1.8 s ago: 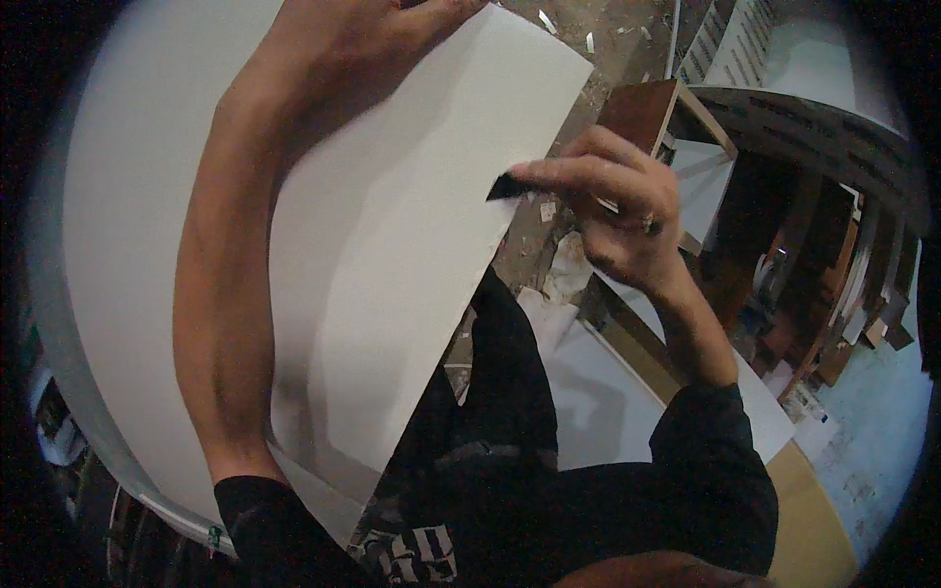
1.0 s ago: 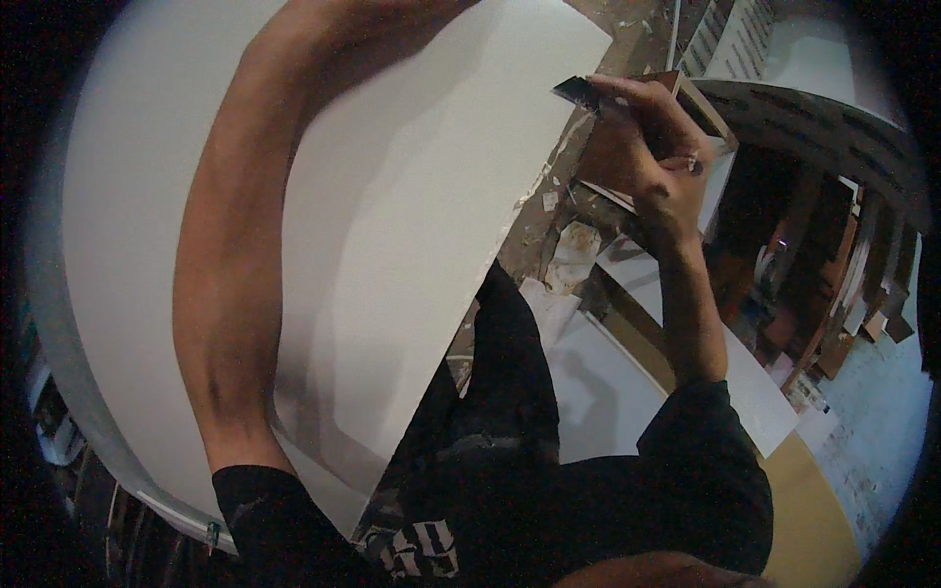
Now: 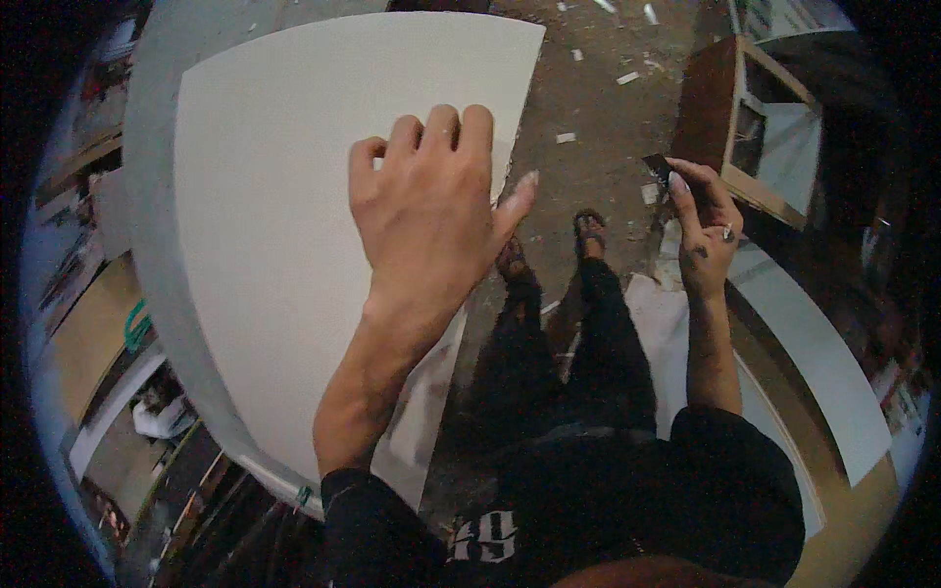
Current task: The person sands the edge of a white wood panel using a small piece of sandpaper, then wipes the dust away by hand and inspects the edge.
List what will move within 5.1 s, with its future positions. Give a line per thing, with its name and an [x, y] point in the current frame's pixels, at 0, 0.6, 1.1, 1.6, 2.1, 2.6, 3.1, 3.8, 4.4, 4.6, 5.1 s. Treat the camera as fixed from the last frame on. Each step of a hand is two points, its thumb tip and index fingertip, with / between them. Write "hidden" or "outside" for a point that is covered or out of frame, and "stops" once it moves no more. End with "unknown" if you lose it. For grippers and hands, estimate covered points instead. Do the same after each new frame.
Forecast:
small black utility blade: [660, 168] [660, 182] [548, 136] [529, 32] [512, 14] [503, 21] [509, 31] [540, 45] [512, 28] [509, 30] [537, 40]
left hand: [510, 183]/[473, 147] [460, 149]/[443, 168] [475, 196]/[448, 151] [452, 12]/outside [451, 9]/[439, 14] [452, 12]/[442, 16] [457, 12]/[444, 17] [451, 18]/[439, 24] stops
right hand: [675, 179]/[669, 164] [678, 192]/[671, 179] [557, 146]/[546, 138] [529, 43]/[535, 16] [515, 25]/[519, 4] [519, 35]/[514, 15] [519, 43]/[525, 25] [540, 54]/[543, 38] [520, 36]/[527, 19] [517, 41]/[524, 24] [534, 53]/[542, 33]

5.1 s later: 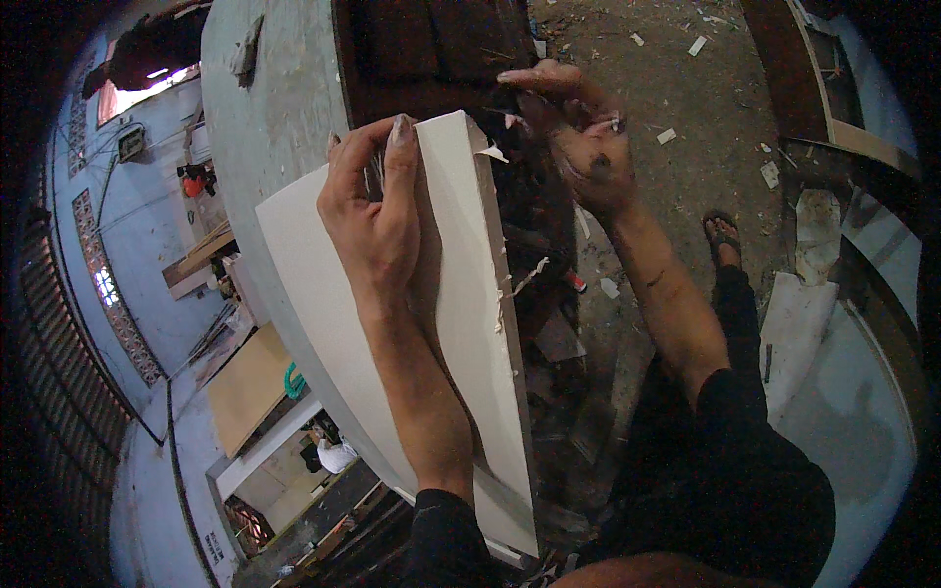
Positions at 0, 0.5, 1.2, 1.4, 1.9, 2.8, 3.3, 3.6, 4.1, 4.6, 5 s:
small black utility blade: [504, 97] [465, 113] [478, 140] [483, 147] [491, 220] [494, 197] [507, 242] [509, 309] [531, 210] [510, 253] [527, 317]
left hand: [403, 130]/[407, 131] [408, 127]/[410, 128] [407, 117]/[414, 125] [410, 117]/[416, 127] [412, 119]/[411, 129] [412, 112]/[412, 117] [414, 102]/[413, 103] [409, 102]/[409, 103] [407, 149]/[377, 96] [424, 336]/[371, 294] [438, 334]/[378, 286]
right hand: [514, 111]/[501, 88] [489, 115]/[479, 104] [500, 141]/[489, 133] [507, 146]/[493, 138] [536, 216]/[505, 202] [514, 195]/[501, 181] [535, 236]/[511, 226] [545, 295]/[513, 295] [536, 216]/[529, 198] [524, 255]/[526, 239] [547, 305]/[532, 310]

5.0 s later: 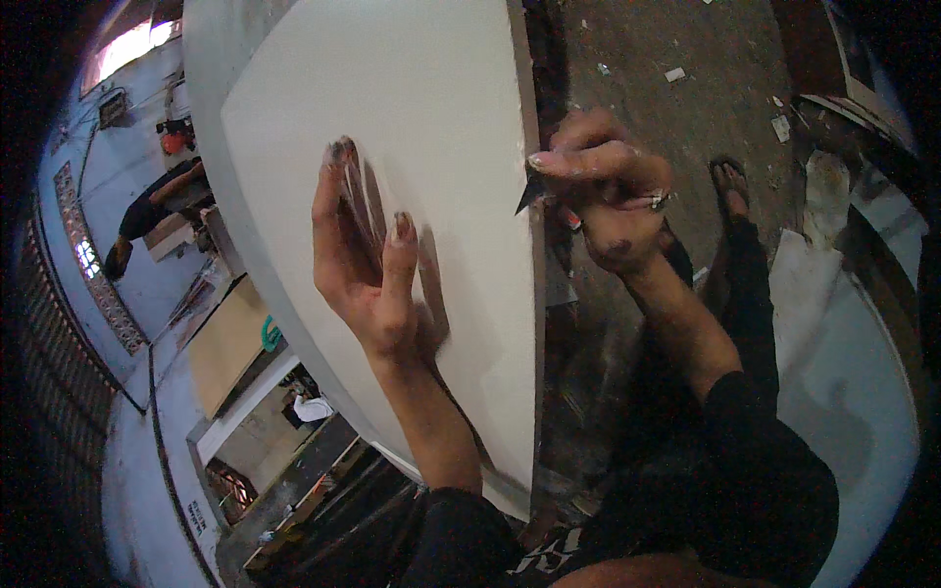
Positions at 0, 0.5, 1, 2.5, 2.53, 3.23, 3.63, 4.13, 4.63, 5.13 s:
small black utility blade: [532, 190] [543, 342] [530, 345] [557, 345] [553, 339] [535, 426] [534, 465] [540, 435] [540, 478] [543, 487]
left hand: [406, 217]/[333, 157] [403, 186]/[342, 129] [334, 238]/[297, 171] [459, 410]/[417, 390] [458, 410]/[416, 390] [455, 402]/[415, 380] [451, 400]/[415, 381] [476, 454]/[441, 443] [488, 457]/[453, 443] [481, 448]/[452, 434]
right hand: [557, 182]/[541, 168] [564, 327]/[548, 333] [534, 340]/[534, 347] [568, 350]/[570, 339] [565, 345]/[566, 335] [546, 420]/[542, 427] [545, 455]/[537, 466] [550, 436]/[545, 436] [547, 478]/[543, 479] [550, 491]/[547, 485]

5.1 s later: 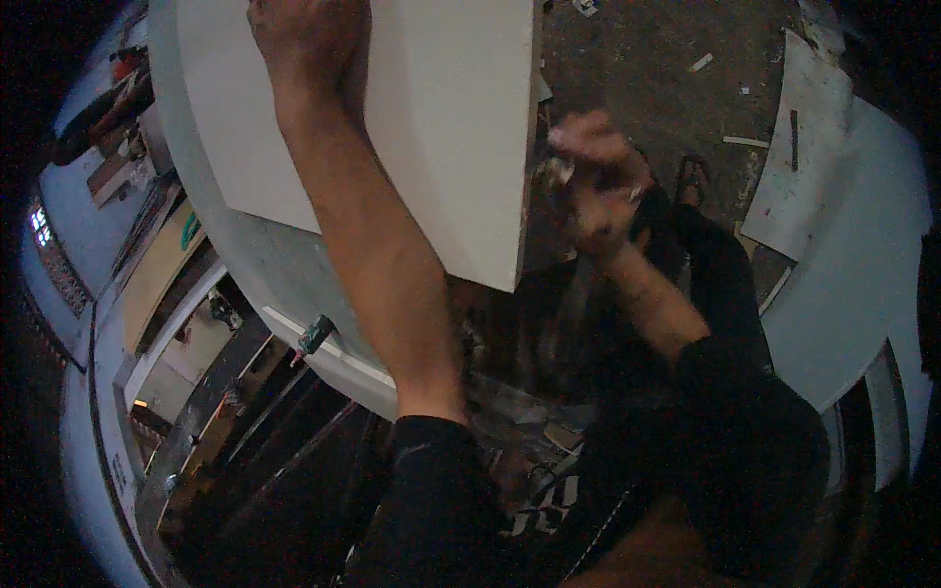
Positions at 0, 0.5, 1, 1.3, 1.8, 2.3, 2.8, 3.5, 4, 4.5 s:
small black utility blade: [547, 159] [529, 213] [506, 218] [500, 252] [496, 245] [500, 235] [496, 242] [514, 239] [591, 209] outside
right hand: [569, 176]/[558, 145] [549, 235]/[540, 199] [531, 251]/[507, 210] [538, 265]/[511, 235] [504, 258]/[503, 237] [521, 249]/[518, 230] [515, 247]/[514, 243] [522, 241]/[522, 234] [597, 224]/[600, 206] outside

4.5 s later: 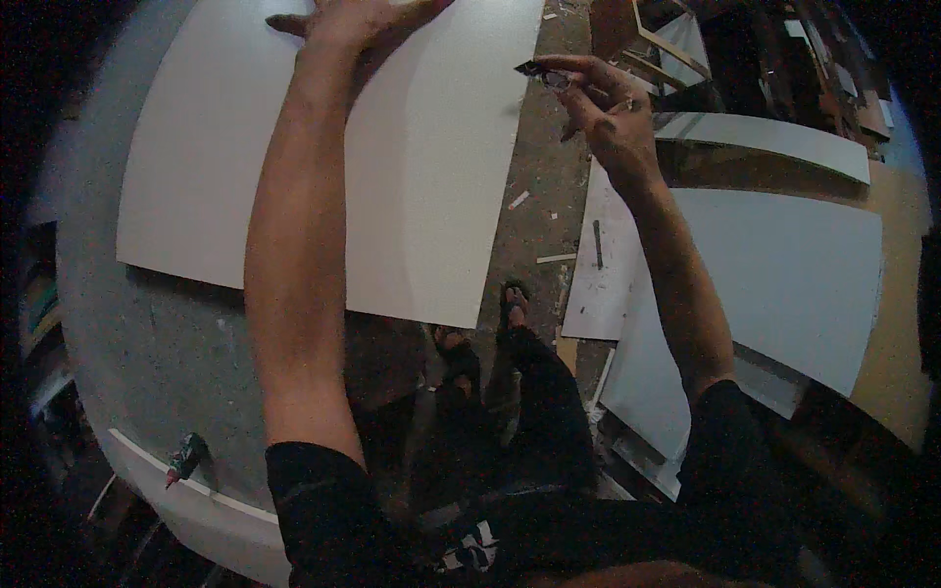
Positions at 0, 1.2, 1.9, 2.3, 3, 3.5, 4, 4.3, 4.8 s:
small black utility blade: [534, 71] outside outside outside outside outside outside outside outside
right hand: [558, 85]/[544, 66] outside outside outside outside outside outside outside outside

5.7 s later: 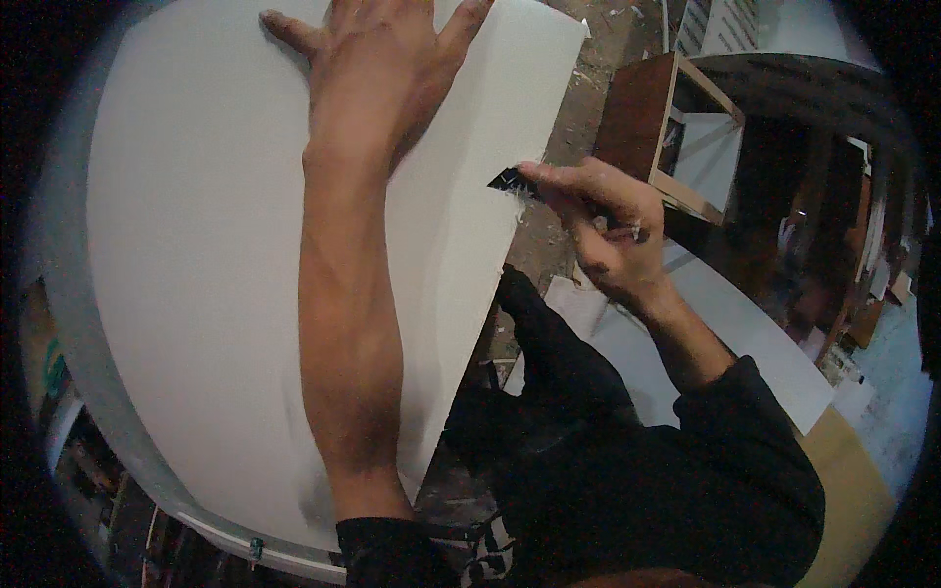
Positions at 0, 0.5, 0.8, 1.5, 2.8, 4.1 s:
small black utility blade: [509, 179] [555, 80] [510, 183] [533, 115] [457, 256] [517, 257]
right hand: [562, 195]/[534, 162] [582, 108]/[573, 76] [558, 193]/[541, 168] [556, 148]/[552, 118] [516, 280]/[485, 247] [545, 285]/[529, 254]

